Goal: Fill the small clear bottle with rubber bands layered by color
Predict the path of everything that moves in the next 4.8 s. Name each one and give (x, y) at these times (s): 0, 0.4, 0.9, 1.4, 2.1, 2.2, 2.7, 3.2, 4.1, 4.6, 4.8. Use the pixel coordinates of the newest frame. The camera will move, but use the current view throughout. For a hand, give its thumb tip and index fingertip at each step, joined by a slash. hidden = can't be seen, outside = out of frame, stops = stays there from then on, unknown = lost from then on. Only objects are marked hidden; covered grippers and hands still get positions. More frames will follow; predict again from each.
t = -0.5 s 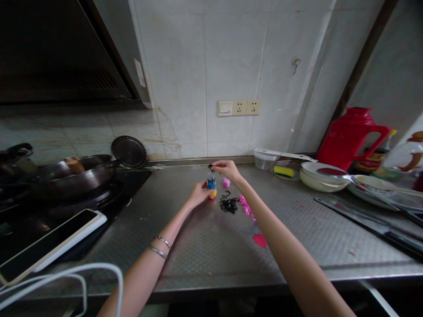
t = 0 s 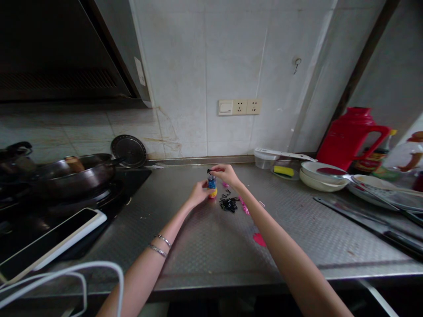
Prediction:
single black rubber band: hidden (213, 210) (213, 210) hidden hidden hidden (204, 210) (205, 210) (212, 173) hidden hidden
right hand: (211, 172)/(211, 171) (214, 173)/(212, 172) (219, 170)/(217, 174) (213, 214)/(214, 213) (208, 207)/(201, 205) (208, 206)/(200, 205) (210, 208)/(204, 210) (210, 207)/(206, 209) (216, 173)/(209, 172) (232, 185)/(226, 184) (231, 190)/(227, 189)

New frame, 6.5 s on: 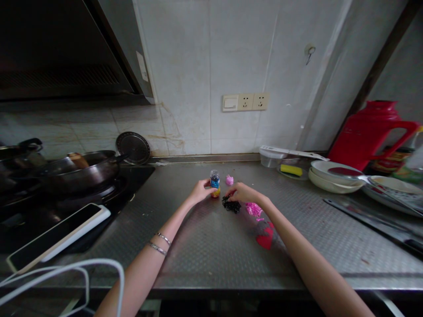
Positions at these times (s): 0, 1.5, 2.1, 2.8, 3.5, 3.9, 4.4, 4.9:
pinch of black rubber bands: (226, 198) (228, 174) (213, 169) (214, 172) (214, 177) hidden hidden hidden
right hand: (230, 200)/(225, 198) (229, 174)/(227, 171) (214, 168)/(213, 166) (215, 168)/(214, 173) (218, 167)/(218, 172) (242, 192)/(235, 191) (245, 198)/(236, 196) (236, 199)/(229, 196)

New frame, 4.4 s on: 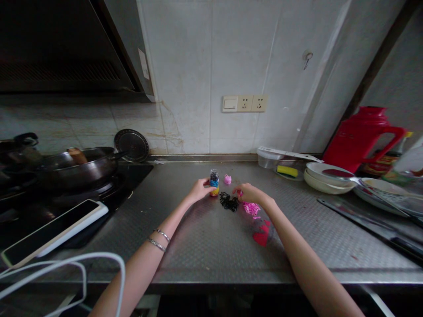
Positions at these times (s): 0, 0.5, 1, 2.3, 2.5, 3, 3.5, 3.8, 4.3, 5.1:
pinch of black rubber bands: hidden hidden hidden (230, 193) (226, 183) (215, 168) (213, 171) (213, 172) (214, 172) (214, 176)
right hand: (242, 197)/(233, 195) (233, 197)/(227, 195) (231, 208)/(234, 203) (231, 193)/(231, 194) (229, 184)/(229, 185) (219, 168)/(218, 168) (215, 172)/(214, 171) (215, 172)/(216, 173) (214, 168)/(218, 172) (209, 162)/(214, 176)

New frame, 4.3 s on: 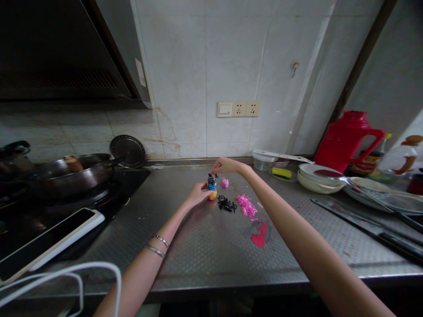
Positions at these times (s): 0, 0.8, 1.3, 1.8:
right hand: (211, 172)/(216, 176) (207, 167)/(212, 180) (211, 165)/(212, 177) (223, 208)/(221, 200)

